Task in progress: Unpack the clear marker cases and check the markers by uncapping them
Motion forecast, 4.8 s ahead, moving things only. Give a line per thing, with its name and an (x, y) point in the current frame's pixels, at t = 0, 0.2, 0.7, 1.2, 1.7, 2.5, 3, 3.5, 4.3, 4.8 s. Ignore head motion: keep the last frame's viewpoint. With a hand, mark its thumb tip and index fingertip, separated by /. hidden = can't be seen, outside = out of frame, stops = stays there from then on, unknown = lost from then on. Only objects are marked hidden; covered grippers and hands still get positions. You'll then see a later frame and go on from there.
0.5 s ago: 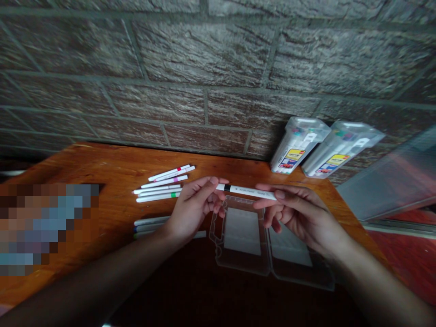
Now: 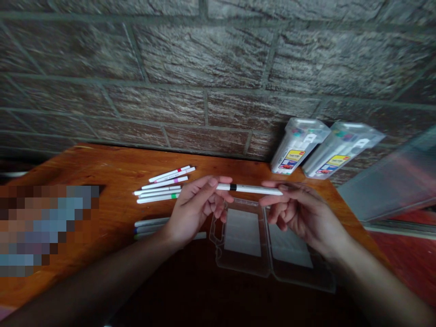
white marker with black band: (248, 189) (251, 188) (253, 192) (249, 204) (252, 207) (259, 204) (261, 204) (260, 204) (253, 206) (254, 213)
left hand: (222, 180)/(232, 179) (225, 185)/(236, 180) (235, 192)/(238, 186) (243, 205)/(239, 201) (243, 210)/(240, 208) (231, 205)/(247, 196) (231, 206)/(248, 195) (235, 204)/(245, 199) (243, 209)/(244, 204) (243, 216)/(247, 210)
right hand: (279, 189)/(264, 184) (279, 187)/(266, 183) (279, 186)/(267, 185) (257, 204)/(254, 205) (253, 210)/(252, 207) (265, 200)/(264, 201) (266, 201)/(265, 202) (261, 204)/(262, 206) (256, 210)/(254, 205) (250, 218)/(249, 215)

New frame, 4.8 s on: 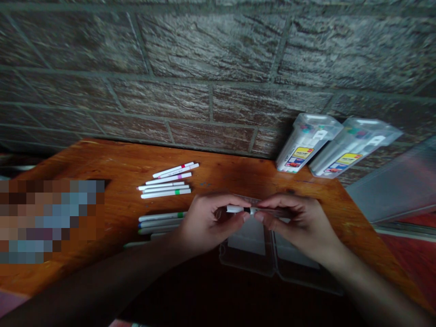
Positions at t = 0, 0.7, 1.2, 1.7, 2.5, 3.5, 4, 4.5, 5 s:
white marker with black band: (260, 212) (262, 215) (260, 212) (254, 203) (251, 197) (251, 194) (253, 195) stops
left hand: (249, 214)/(252, 208) (248, 218)/(256, 212) (246, 213)/(252, 208) (243, 202)/(247, 198) (239, 193)/(241, 189) (239, 194)/(240, 188) (241, 193)/(241, 189) (241, 194)/(241, 190) (243, 199)/(242, 192)
right hand: (255, 217)/(254, 213) (251, 220)/(254, 218) (255, 215)/(254, 215) (263, 206)/(255, 199) (278, 197)/(265, 190) (277, 197)/(268, 189) (275, 196)/(268, 190) (275, 194)/(267, 188) (270, 198)/(266, 191)

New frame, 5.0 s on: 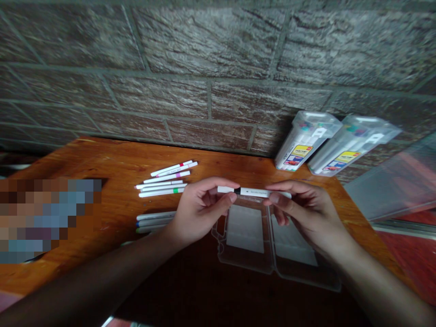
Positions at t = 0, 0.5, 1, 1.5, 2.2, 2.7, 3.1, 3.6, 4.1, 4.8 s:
white marker with black band: (254, 193) (255, 193) (258, 191) (262, 191) (267, 196) (267, 199) (267, 200) (267, 196) (264, 192) (263, 192)
left hand: (241, 197)/(240, 190) (240, 198)/(241, 189) (239, 192)/(242, 188) (239, 192)/(247, 187) (246, 212)/(256, 193) (245, 209)/(256, 199) (244, 210)/(255, 200) (249, 216)/(255, 196) (243, 200)/(248, 190) (242, 196)/(244, 189)
right hand: (268, 196)/(264, 189) (265, 202)/(264, 191) (272, 190)/(270, 191) (275, 186)/(274, 188) (278, 186)/(278, 188) (277, 186)/(278, 191) (276, 187)/(277, 192) (278, 187)/(278, 188) (277, 186)/(277, 188) (275, 187)/(274, 189)

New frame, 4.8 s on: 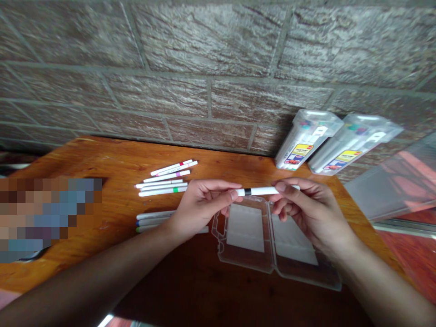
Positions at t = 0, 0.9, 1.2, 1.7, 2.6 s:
white marker with black band: (263, 191) (258, 204) (259, 207) (258, 211) (262, 214)
left hand: (243, 195)/(244, 188) (247, 205)/(239, 204) (247, 207)/(242, 206) (248, 213)/(243, 214) (245, 219)/(246, 216)
right hand: (276, 186)/(274, 188) (258, 208)/(257, 203) (256, 210)/(257, 209) (251, 216)/(254, 213) (250, 216)/(257, 218)

